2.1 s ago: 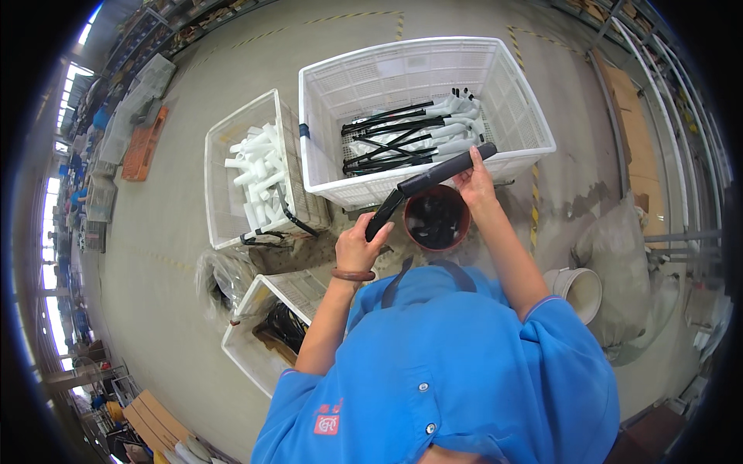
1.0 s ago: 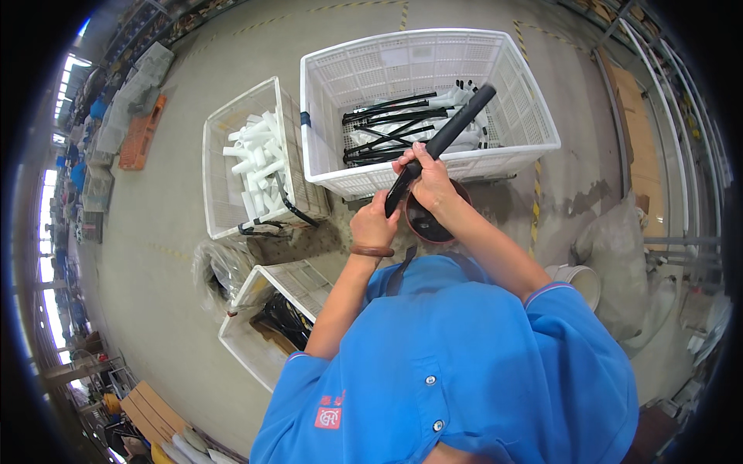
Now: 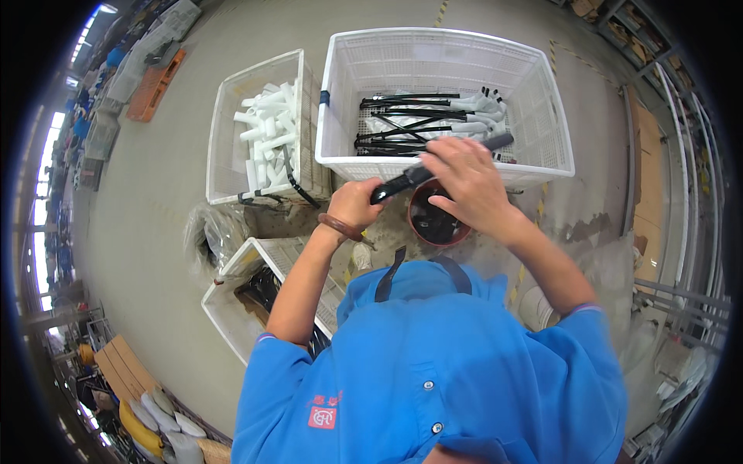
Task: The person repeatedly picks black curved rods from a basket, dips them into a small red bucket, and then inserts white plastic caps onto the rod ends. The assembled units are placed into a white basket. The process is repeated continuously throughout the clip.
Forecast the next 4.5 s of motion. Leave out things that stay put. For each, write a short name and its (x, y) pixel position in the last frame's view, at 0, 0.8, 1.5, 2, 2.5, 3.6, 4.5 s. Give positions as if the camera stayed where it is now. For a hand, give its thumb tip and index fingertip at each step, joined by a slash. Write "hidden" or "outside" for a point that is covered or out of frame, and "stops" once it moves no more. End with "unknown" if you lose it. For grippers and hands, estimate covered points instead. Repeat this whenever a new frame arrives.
black curved rod: (392, 187) (269, 163) (285, 240) (258, 256) (256, 244) (262, 277) (198, 251)
black foam grip tube: (460, 158) (375, 159) (290, 202) (249, 162) (262, 175) (259, 272) (184, 212)
white foam sleeve: hidden hidden hidden hidden hidden (278, 189) (251, 133)
left hand: (386, 200)/(381, 191) (262, 230)/(258, 221) (303, 255)/(304, 253) (273, 256)/(270, 254) (267, 242)/(264, 240) (253, 279)/(270, 275) (190, 249)/(204, 236)
right hand: (437, 194)/(436, 159) (333, 161)/(342, 133) (298, 201)/(292, 193) (249, 213)/(243, 211) (262, 218)/(260, 216) (291, 191)/(287, 181) (276, 113)/(262, 110)

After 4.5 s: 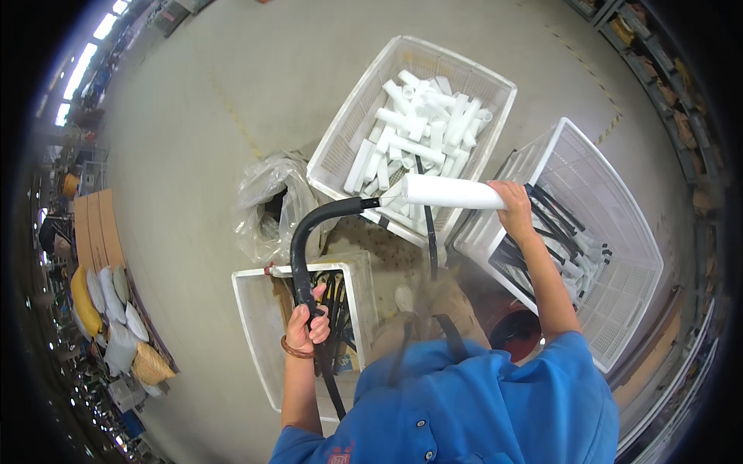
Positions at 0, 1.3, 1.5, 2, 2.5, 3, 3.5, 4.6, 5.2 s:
black curved rod: (309, 311) (395, 350) (420, 346) (469, 382) (470, 399) (464, 388) (454, 387) (444, 390) (436, 332)
black foam grip tube: (302, 232) (405, 282) (431, 305) (505, 323) (515, 363) (497, 360) (478, 365) hidden hidden
white foam sleeve: (455, 193) (503, 248) (486, 247) (545, 308) (593, 368) (574, 328) (559, 329) (497, 332) (530, 342)
left hand: (300, 307)/(322, 287) (401, 360)/(410, 334) (438, 353)/(443, 334) (475, 398)/(465, 399) (481, 412)/(465, 405) (474, 401)/(459, 397) (470, 398)/(456, 394) (462, 398)/(450, 394) (497, 341)/(502, 330)
right hand: (500, 202)/(492, 186) (540, 262)/(544, 244) (516, 264)/(522, 232) (537, 297)/(531, 290) (530, 363)/(533, 350) (508, 357)/(506, 346) (486, 358)/(478, 353) (500, 322)/(495, 322) (537, 350)/(538, 336)

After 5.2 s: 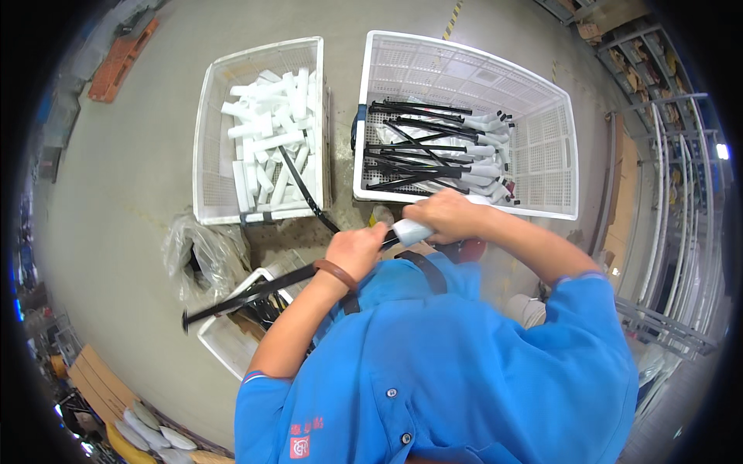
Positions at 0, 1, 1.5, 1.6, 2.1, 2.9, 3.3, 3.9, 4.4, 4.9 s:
black curved rod: (310, 200) (310, 200) (295, 211) (290, 209) (352, 280) (402, 260) (381, 264) (396, 255) (431, 237) (467, 254)
black foam grip tube: hidden hidden hidden hidden hidden hidden hidden hidden (526, 270) (549, 248)
left hand: (381, 248)/(376, 236) (339, 312)/(339, 312) (320, 338)/(320, 337) (312, 345)/(313, 344) (321, 315)/(303, 297) (398, 278)/(390, 275) (369, 264)/(362, 262) (389, 264)/(379, 263) (438, 247)/(428, 240) (488, 277)/(476, 266)
right hand: (431, 234)/(418, 219) (383, 176)/(377, 174) (295, 244)/(307, 237) (287, 240)/(298, 237) (415, 319)/(434, 295) (454, 245)/(452, 245) (434, 246)/(443, 239) (460, 244)/(463, 239) (523, 278)/(522, 259) (538, 253)/(543, 237)

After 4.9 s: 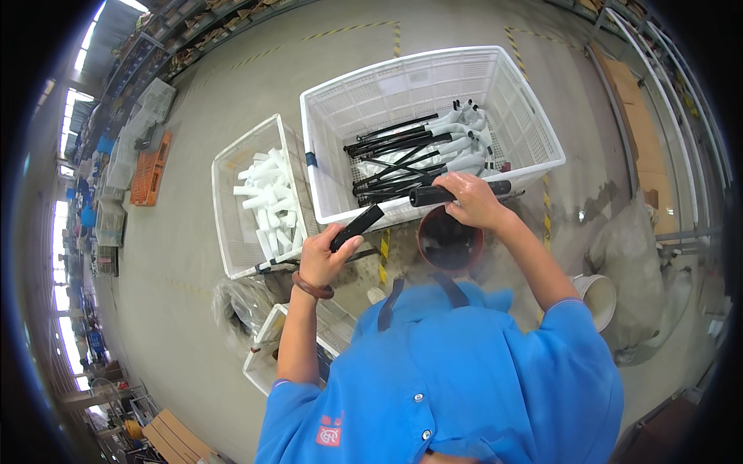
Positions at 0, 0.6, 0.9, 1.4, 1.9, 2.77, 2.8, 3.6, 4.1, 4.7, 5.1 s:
black curved rod: (354, 229) (387, 249) (399, 270) (361, 205) (350, 243) (264, 302) (266, 304) (270, 335) (239, 330) (240, 316) (251, 310)
black foam grip tube: (459, 191) (424, 232) (421, 262) (456, 152) (388, 163) (247, 270) (247, 273) (275, 335) (214, 299) (198, 277) (216, 286)
white foam sleeve: hidden hidden hidden hidden hidden hidden hidden (315, 257) (275, 197) (252, 198) (222, 237)
left hand: (359, 239)/(350, 234) (391, 264)/(370, 260) (409, 279)/(385, 268) (361, 256)/(351, 240) (379, 304)/(370, 307) (260, 293)/(261, 300) (262, 296)/(263, 303) (273, 344)/(286, 343) (224, 324)/(237, 322) (223, 307)/(227, 310) (235, 303)/(238, 308)
right hand: (450, 202)/(438, 182) (420, 248)/(415, 234) (421, 274)/(422, 256) (436, 182)/(441, 158) (386, 190)/(383, 170) (247, 272)/(245, 272) (249, 276)/(246, 276) (312, 255)/(314, 253) (269, 179)/(267, 186) (251, 177)/(251, 185) (213, 219)/(216, 228)

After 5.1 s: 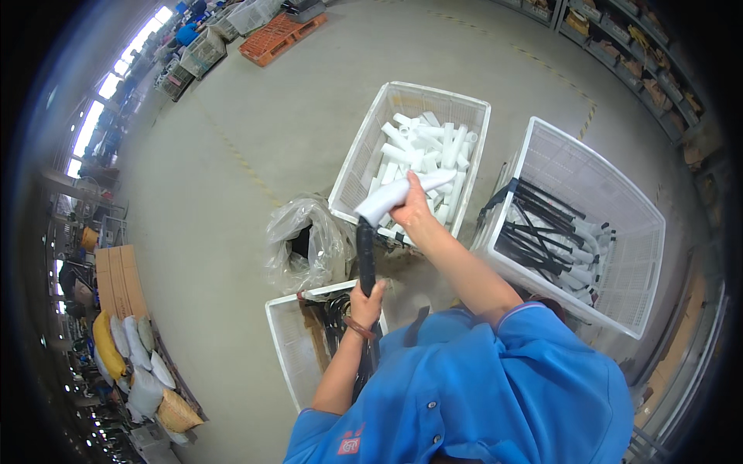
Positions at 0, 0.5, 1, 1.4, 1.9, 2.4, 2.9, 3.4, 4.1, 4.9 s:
black curved rod: (368, 284) (418, 275) (452, 279) (447, 286) (461, 275) (458, 262) (595, 240) (566, 186) hidden hidden
black foam grip tube: (365, 241) (434, 213) (470, 251) (461, 258) hidden hidden hidden hidden hidden hidden
white foam sleeve: (402, 190) (467, 162) (501, 178) (494, 178) (506, 179) (534, 183) (643, 271) (599, 207) hidden hidden
left hand: (381, 282)/(377, 286) (452, 274)/(443, 278) (490, 279)/(480, 280) (481, 285)/(468, 286) (493, 274)/(481, 275) (497, 269)/(489, 264) (477, 245)/(472, 230) (406, 341)/(400, 339) (384, 385)/(385, 384) (378, 348)/(388, 344)
right hand: (414, 166)/(402, 174) (495, 176)/(485, 141) (492, 186)/(489, 181) (542, 188)/(523, 162) (481, 214)/(478, 211) (513, 221)/(502, 207) (641, 270)/(640, 260) (606, 198)/(607, 183) (417, 305)/(416, 304) (347, 326)/(342, 328)

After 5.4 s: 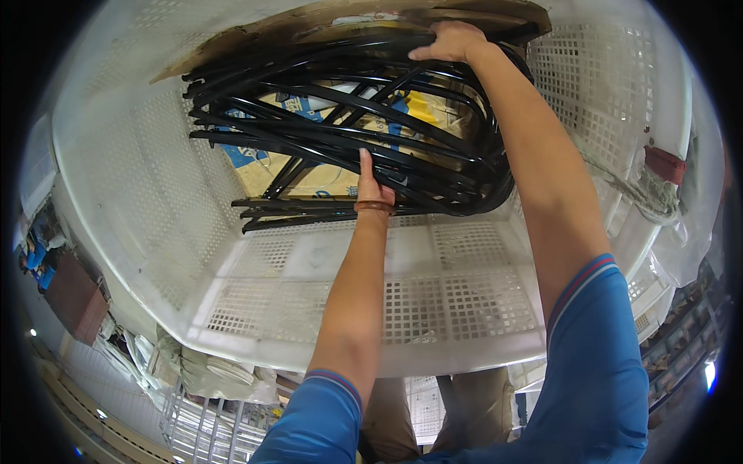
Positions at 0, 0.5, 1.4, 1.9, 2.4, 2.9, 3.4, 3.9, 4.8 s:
bundle of black curved rods: (366, 148) (373, 149) (357, 233) (339, 400) outside outside outside outside (570, 390)
left hand: (360, 150)/(377, 147) (351, 155)/(376, 145) (322, 226)/(360, 200) (335, 360)/(381, 322) outside outside outside outside (575, 360)/(596, 322)
right hand: (412, 63)/(432, 33) (383, 128)/(382, 88) (356, 268)/(393, 202) (377, 459)/(406, 411) outside outside outside outside (556, 410)/(552, 409)

